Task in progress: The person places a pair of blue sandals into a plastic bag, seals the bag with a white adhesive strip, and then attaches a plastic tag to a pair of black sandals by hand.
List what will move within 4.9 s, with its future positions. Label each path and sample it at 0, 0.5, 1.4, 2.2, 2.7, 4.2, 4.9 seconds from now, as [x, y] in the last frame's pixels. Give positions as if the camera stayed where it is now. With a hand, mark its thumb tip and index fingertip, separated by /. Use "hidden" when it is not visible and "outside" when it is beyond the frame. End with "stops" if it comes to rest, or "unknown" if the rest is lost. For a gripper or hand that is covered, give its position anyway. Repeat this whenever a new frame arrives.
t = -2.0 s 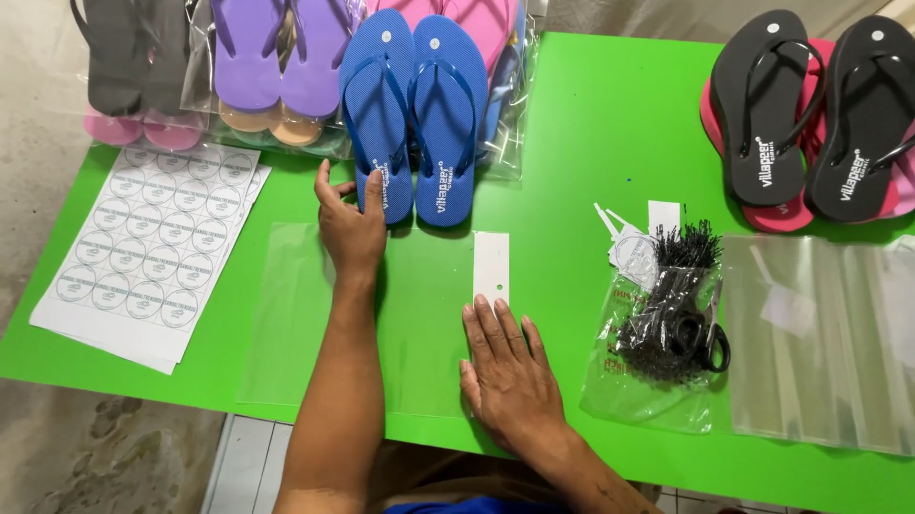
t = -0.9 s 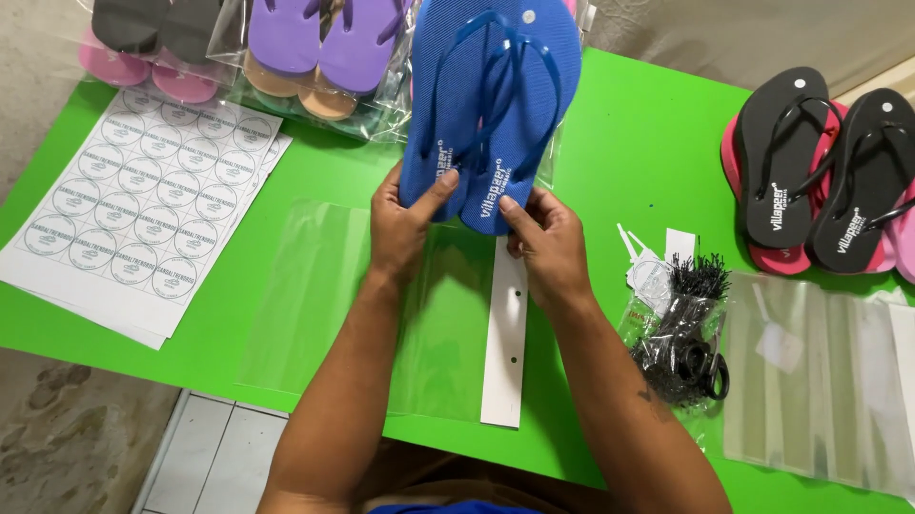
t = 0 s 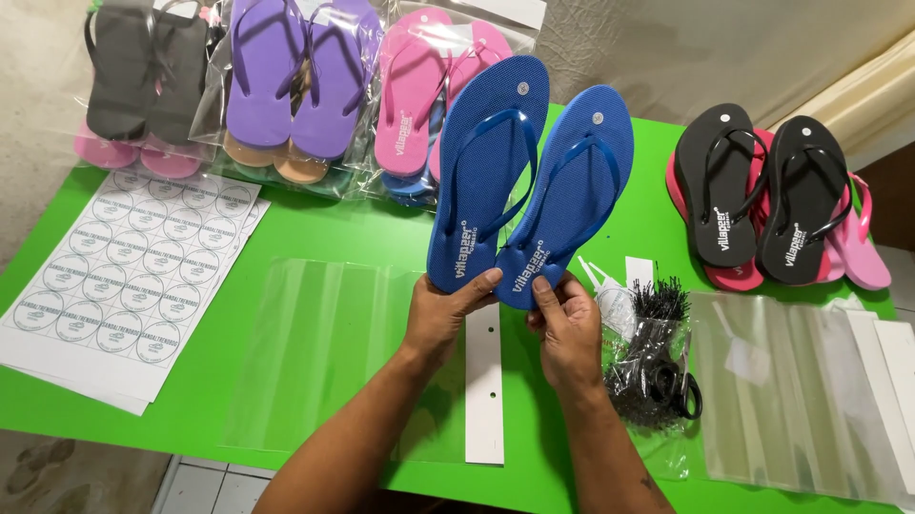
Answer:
pair of blue flip-flops: [529, 186] [527, 185] [572, 239] [593, 318] [662, 316] [625, 324] [604, 318]
clear plastic bag with white header: [367, 360] [367, 360] [367, 360] [367, 360] [367, 360] [383, 344] [398, 354]
left hand: [508, 274]/[493, 261] [507, 274]/[490, 264] [516, 317]/[506, 294] [507, 361]/[508, 337] [494, 293]/[493, 276] [496, 329]/[486, 283] [508, 326]/[508, 276]
right hand: [536, 277]/[533, 278] [536, 279]/[533, 276] [707, 254]/[651, 230] [669, 289]/[658, 268] [755, 310]/[754, 291] [674, 278]/[674, 283] [658, 283]/[659, 287]

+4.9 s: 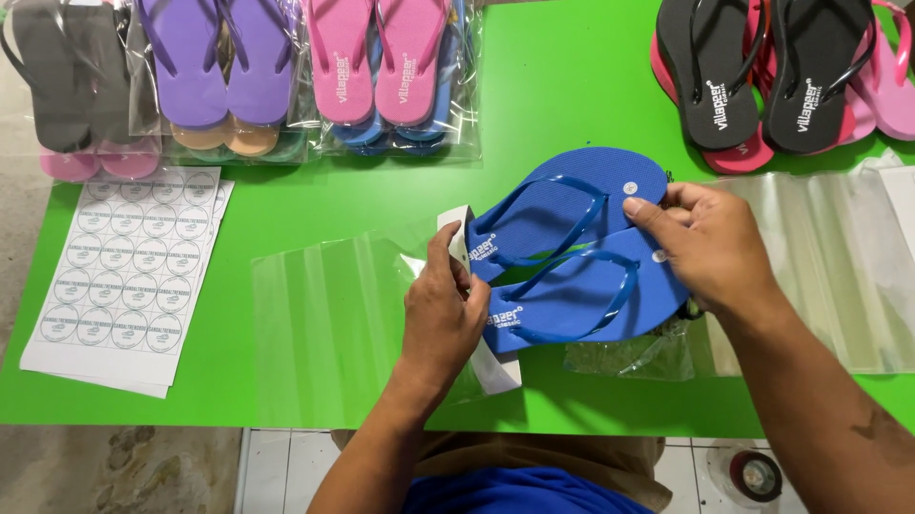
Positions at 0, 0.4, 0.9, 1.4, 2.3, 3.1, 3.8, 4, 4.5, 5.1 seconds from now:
pair of blue flip-flops: [575, 254] [519, 274] [509, 272] [506, 294] [462, 329] [445, 313] [446, 327] [439, 320] [441, 309] [427, 306]
clear plastic bag with white header: [379, 326] [368, 316] [361, 295] [358, 278] [340, 291] [362, 269] [376, 269] [373, 281] [372, 279] [382, 282]
left hand: [470, 282]/[458, 228] [459, 272]/[448, 216] [447, 259]/[445, 201] [446, 359]/[421, 305] [450, 239]/[448, 192] [460, 266]/[478, 217] [390, 384]/[372, 345] [429, 411]/[410, 372] [455, 363]/[427, 308] [462, 338]/[475, 284]
right hand: [629, 203]/[634, 208] [585, 240]/[592, 242] [578, 248]/[586, 246] [588, 277]/[585, 258] [537, 312]/[525, 310] [507, 322]/[498, 323] [512, 329]/[494, 329] [508, 319]/[493, 313] [506, 402]/[537, 323] [501, 426]/[502, 354]

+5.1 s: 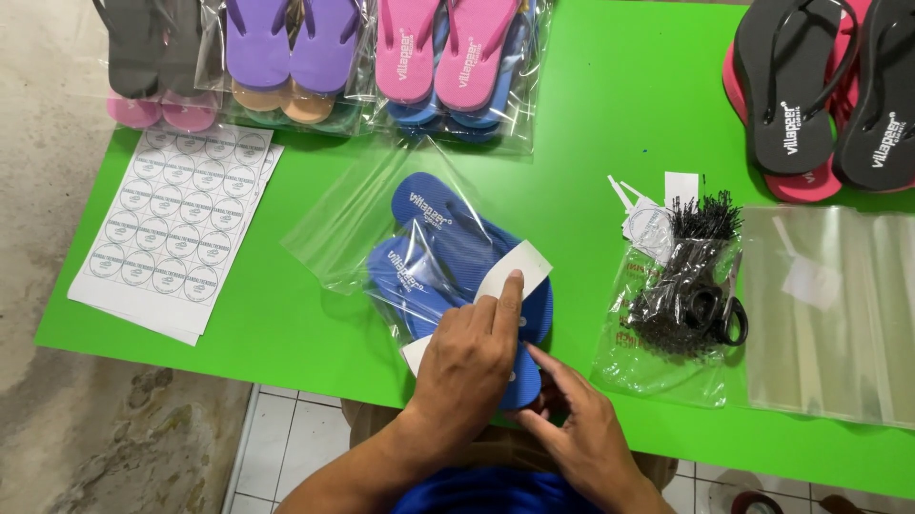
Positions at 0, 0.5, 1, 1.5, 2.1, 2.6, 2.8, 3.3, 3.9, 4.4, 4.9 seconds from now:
pair of blue flip-flops: [457, 288] [447, 275] [443, 279] [439, 280] [439, 267] [435, 270] [436, 260] [437, 252] [430, 255] [426, 256] [423, 259]
clear plastic bag with white header: [415, 260] [410, 254] [410, 266] [404, 264] [419, 265] [422, 271] [426, 270] stops
left hand: [492, 322]/[514, 270] [422, 370]/[404, 315] [431, 384]/[420, 343] [492, 328]/[493, 278] [533, 311]/[537, 292] [539, 327]/[543, 307] [550, 327]/[556, 313] [557, 338]/[561, 313] [456, 398]/[424, 355] [363, 296]/[318, 267] [383, 190]/[351, 175]
right hand: [516, 416]/[526, 346] [511, 368]/[521, 328] [492, 367]/[507, 331] [519, 359]/[558, 311] [536, 328]/[538, 313] [508, 392]/[532, 325] [540, 358]/[557, 316] [534, 347]/[540, 291] [510, 357]/[486, 314] [489, 358]/[482, 320] [477, 370]/[461, 326]

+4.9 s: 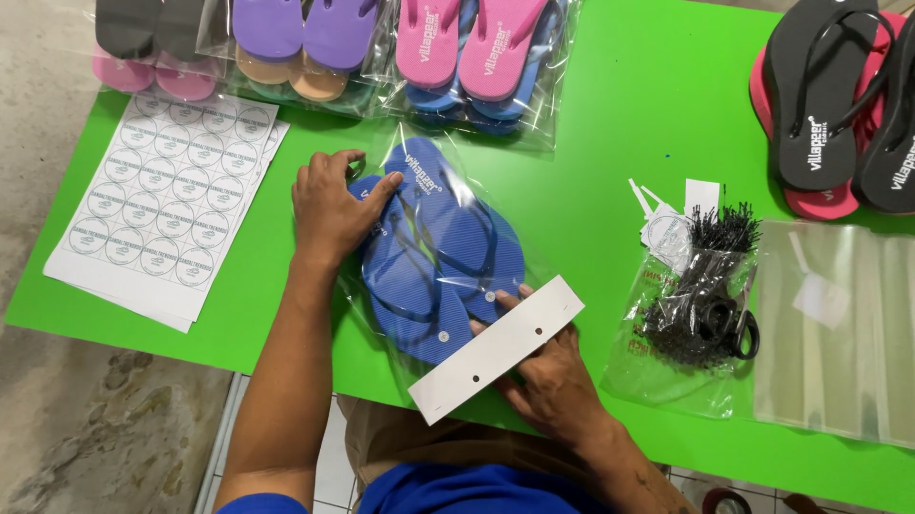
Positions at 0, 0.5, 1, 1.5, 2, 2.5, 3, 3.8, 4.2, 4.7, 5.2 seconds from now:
pair of blue flip-flops: [436, 253] [428, 260] [421, 266] [420, 270] [423, 272] [418, 273] [417, 273] [413, 267] [414, 269] [390, 270] [385, 268]
clear plastic bag with white header: [442, 271] [440, 274] [436, 279] [434, 282] [429, 280] [426, 283] [417, 280] [419, 277] [417, 276] [404, 279] [401, 287]
left hand: [397, 177]/[361, 159] [361, 161]/[326, 171] [382, 149]/[357, 182] [395, 155]/[380, 160] [377, 204]/[362, 178] [375, 204]/[360, 199] [483, 225]/[441, 166] [523, 352]/[524, 320] [493, 398]/[514, 357] [526, 416]/[514, 363] [461, 313]/[426, 249]
right hand: [486, 370]/[474, 326] [481, 379]/[476, 323] [487, 362]/[506, 290] [468, 382]/[514, 290] [463, 384]/[514, 288] [484, 362]/[506, 291] [514, 347]/[523, 290] [500, 333]/[505, 281] [468, 369]/[508, 292] [477, 357]/[491, 291] [476, 416]/[504, 348]

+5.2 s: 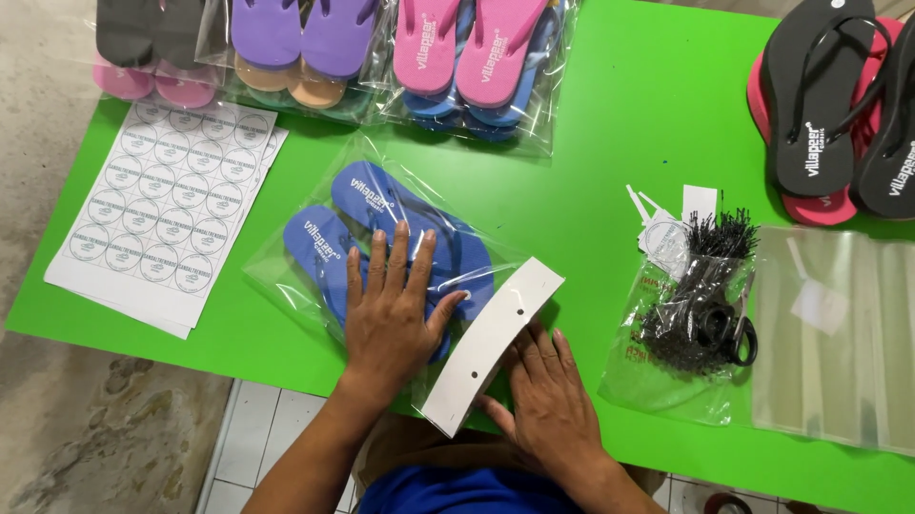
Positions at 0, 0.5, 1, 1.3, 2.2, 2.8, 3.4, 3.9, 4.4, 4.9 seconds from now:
pair of blue flip-flops: [389, 260] [378, 248] [367, 236] stops
clear plastic bag with white header: [405, 278] [387, 261] [377, 246] stops
small square label with round logo: hidden hidden hidden hidden hidden hidden hidden hidden [668, 215] [629, 243]
left hand: [464, 297]/[430, 233] [498, 347]/[459, 285] [519, 384]/[519, 368] [617, 413]/[614, 363] [671, 323]/[658, 276] [671, 325]/[659, 280] [671, 325]/[659, 282] [670, 324]/[658, 282] [647, 267]/[622, 242] [611, 237]/[615, 252]
right hand: [480, 400]/[506, 333] [495, 384]/[521, 332] [511, 391]/[514, 348] [661, 279]/[653, 259] [654, 222]/[651, 200] [652, 229]/[657, 203] [652, 230]/[655, 207] [659, 201]/[657, 188] [684, 194]/[687, 203] [665, 233]/[656, 230]

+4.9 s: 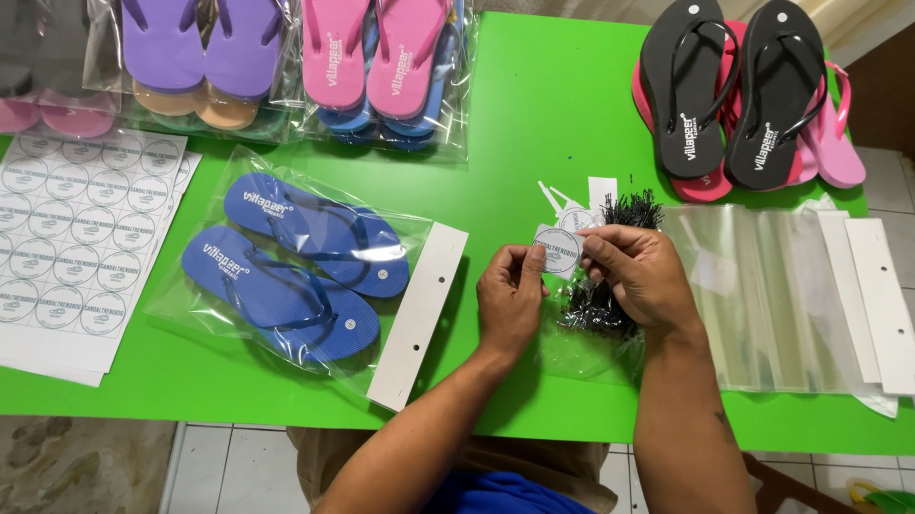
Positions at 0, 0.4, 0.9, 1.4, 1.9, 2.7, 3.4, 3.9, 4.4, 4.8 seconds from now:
small square label with round logo: [558, 251] [555, 251] [545, 245] [557, 254] [576, 244] [448, 336] [465, 317] [404, 308] [389, 306] [361, 308]
left hand: [540, 247]/[545, 261] [535, 248]/[544, 263] [528, 246]/[539, 260] [541, 253]/[546, 263] [531, 389]/[532, 385] [409, 384]/[390, 376] [398, 392]/[399, 373] [416, 404]/[418, 399] [377, 417]/[374, 392] [393, 409]/[392, 404]
right hand: [588, 238]/[581, 236] [587, 242]/[578, 237] [621, 177]/[617, 180] [563, 243]/[565, 245] [595, 239]/[596, 244] [463, 328]/[468, 337] [489, 315]/[493, 328] [432, 302]/[434, 320] [427, 321]/[417, 329] [402, 330]/[391, 349]

